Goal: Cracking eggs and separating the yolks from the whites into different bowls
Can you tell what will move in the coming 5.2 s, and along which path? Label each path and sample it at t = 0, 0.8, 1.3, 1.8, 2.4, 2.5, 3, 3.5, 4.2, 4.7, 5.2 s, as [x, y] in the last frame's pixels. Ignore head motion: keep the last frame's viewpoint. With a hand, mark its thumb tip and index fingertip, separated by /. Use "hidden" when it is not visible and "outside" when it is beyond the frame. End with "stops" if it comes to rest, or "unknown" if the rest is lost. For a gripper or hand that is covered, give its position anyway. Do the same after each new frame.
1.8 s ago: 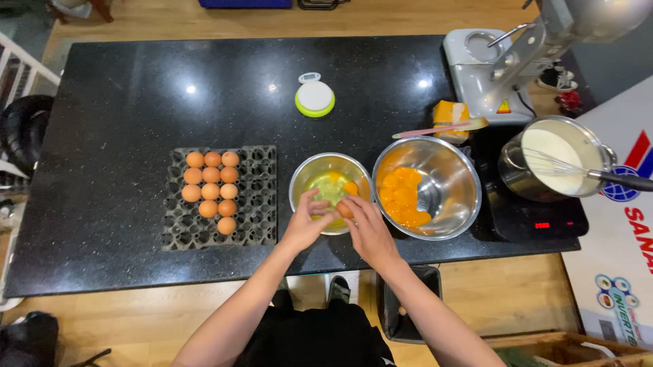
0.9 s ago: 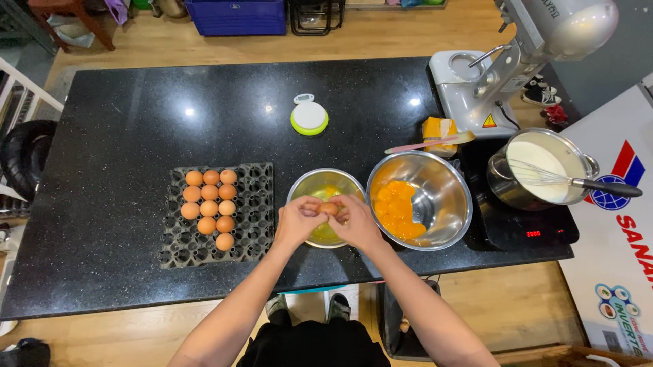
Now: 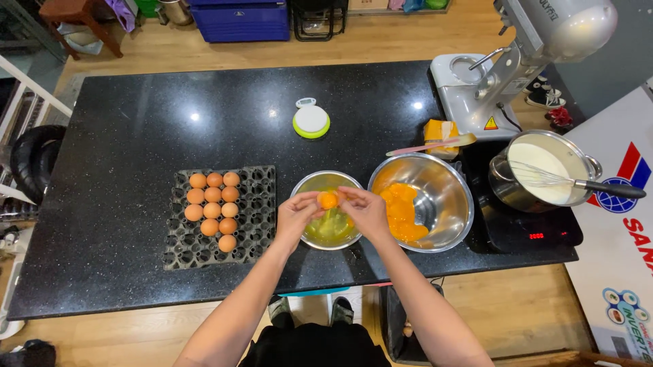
brown egg: [328, 201] [333, 194] [325, 190] [328, 195] [331, 195] [333, 195] [380, 197] [374, 187] [381, 198] [458, 306] hidden
brown egg: [228, 243] [228, 243] [228, 243] [228, 243] [228, 243] [228, 243] [228, 243] [228, 243] [228, 243] [253, 234] [278, 226]
left hand: [322, 205]/[319, 193] [322, 201]/[321, 186] [316, 194]/[314, 181] [320, 197]/[320, 184] [315, 200]/[316, 187] [318, 201]/[318, 187] [314, 205]/[314, 193] [310, 204]/[309, 193] [378, 196]/[378, 185] [247, 225]/[232, 224] [290, 231]/[268, 212]
right hand: [340, 202]/[340, 185] [343, 195]/[344, 181] [341, 193]/[342, 178] [339, 191]/[334, 184] [346, 191]/[341, 185] [346, 190]/[341, 184] [388, 191]/[382, 186] [382, 180]/[375, 176] [386, 198]/[387, 191] [476, 300]/[475, 307] [341, 238]/[345, 217]

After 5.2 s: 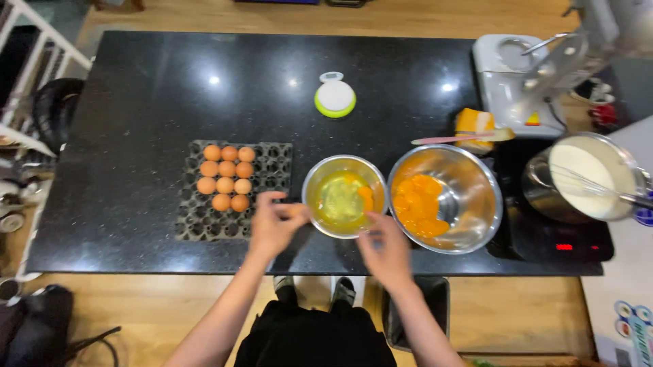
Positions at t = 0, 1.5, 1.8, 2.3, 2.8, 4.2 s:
brown egg: [294, 212] [344, 197] stops
left hand: [306, 219]/[285, 197] [339, 205]/[340, 190] [335, 197]/[336, 186] [334, 194]/[331, 179] [341, 198]/[345, 183] [332, 192]/[336, 178]
right hand: [360, 233]/[366, 212] [347, 203]/[349, 191] [353, 197]/[353, 186] [366, 191]/[369, 183] [360, 191]/[356, 189] [358, 188]/[356, 185]

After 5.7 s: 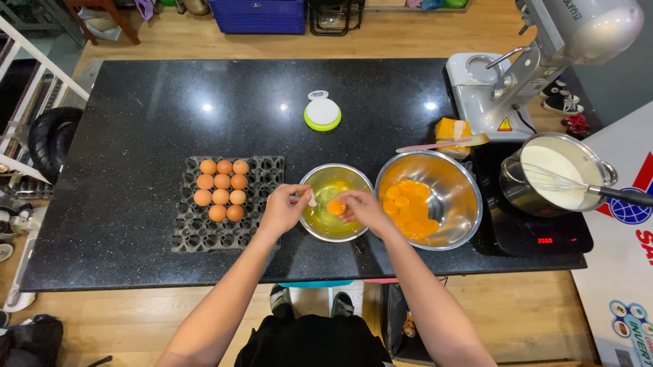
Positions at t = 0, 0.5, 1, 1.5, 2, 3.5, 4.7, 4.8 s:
brown egg: [333, 207] [331, 194] [384, 251] [431, 303] hidden hidden hidden hidden
brown egg: [235, 213] [235, 213] [235, 213] [259, 211] [284, 208] [335, 198] [328, 187] [333, 189]
left hand: [309, 196]/[309, 186] [331, 191]/[331, 183] [423, 210]/[419, 193] [227, 226]/[234, 204] [291, 221]/[283, 196] [331, 207]/[330, 193] [319, 196]/[315, 180] [323, 195]/[318, 178]
right hand: [346, 200]/[336, 198] [400, 195]/[402, 190] [421, 197]/[416, 194] [492, 306]/[496, 302] [337, 229]/[340, 209] [334, 209]/[338, 192] [348, 196]/[351, 181] [343, 197]/[349, 185]

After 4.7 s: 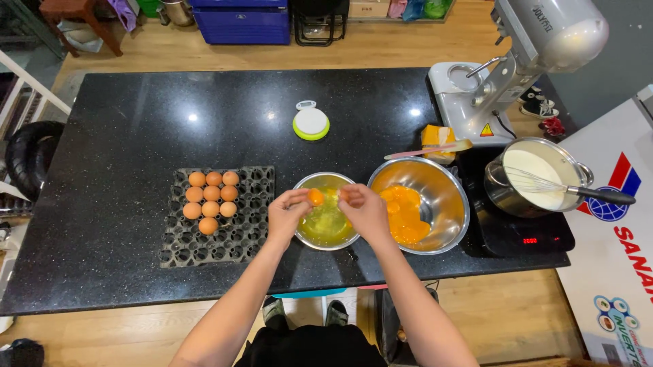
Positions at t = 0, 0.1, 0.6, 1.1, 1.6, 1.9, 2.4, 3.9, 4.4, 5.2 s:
brown egg: [319, 197] [324, 199] [335, 200] [331, 196] [322, 195] [325, 197] [330, 195] [312, 196] [423, 196] [449, 304]
left hand: [311, 206]/[306, 190] [315, 204]/[310, 188] [317, 194]/[320, 182] [322, 204]/[318, 189] [312, 203]/[310, 187] [318, 201]/[315, 186] [312, 204]/[310, 189] [301, 198]/[303, 188] [381, 206]/[385, 193] [254, 200]/[243, 191]
right hand: [340, 205]/[342, 190] [335, 206]/[340, 194] [339, 206]/[343, 194] [337, 201]/[342, 187] [340, 209]/[345, 192] [331, 206]/[338, 191] [334, 201]/[340, 187] [337, 209]/[342, 195] [423, 204]/[430, 199] [481, 308]/[484, 303]

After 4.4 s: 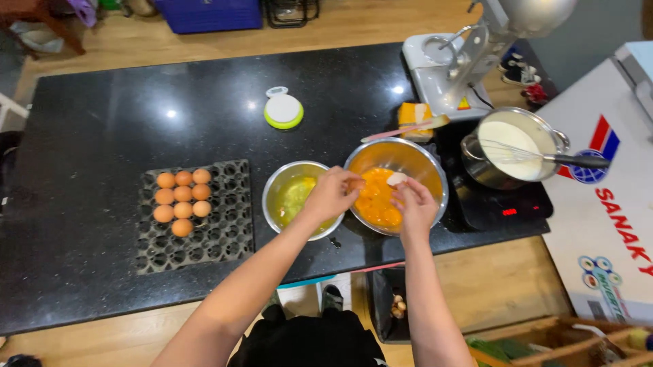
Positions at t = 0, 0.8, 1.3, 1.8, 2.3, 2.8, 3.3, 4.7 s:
brown egg: [396, 179] [437, 282] hidden hidden hidden hidden hidden hidden
pale brown egg: [202, 208] [205, 203] [207, 201] [318, 209] [302, 210] [332, 178] [335, 182] [315, 206]
left hand: [356, 192]/[360, 178] [226, 197]/[214, 189] [215, 202]/[196, 196] [310, 221]/[282, 201] [297, 220]/[295, 211] [311, 217]/[306, 205] [310, 221]/[302, 208] [299, 224]/[294, 215]
right hand: [399, 186]/[407, 180] [466, 282]/[469, 277] [332, 213]/[332, 201] [323, 219]/[314, 204] [315, 207]/[311, 190] [326, 185]/[327, 168] [331, 190]/[332, 174] [318, 212]/[311, 200]

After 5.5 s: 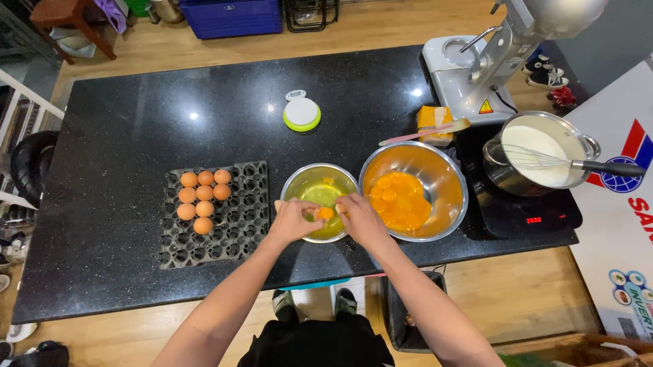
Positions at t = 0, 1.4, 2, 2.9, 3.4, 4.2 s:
pale brown egg: [328, 213] [317, 203] [313, 207] [313, 204] [324, 195] [311, 191]
left hand: [322, 222]/[319, 211] [311, 208]/[309, 194] [311, 220]/[315, 202] [311, 218]/[315, 198] [300, 199]/[300, 183] [315, 203]/[305, 182]
right hand: [341, 215]/[336, 202] [318, 208]/[321, 192] [317, 210]/[319, 194] [317, 208]/[318, 193] [327, 201]/[330, 186] [338, 193]/[332, 180]

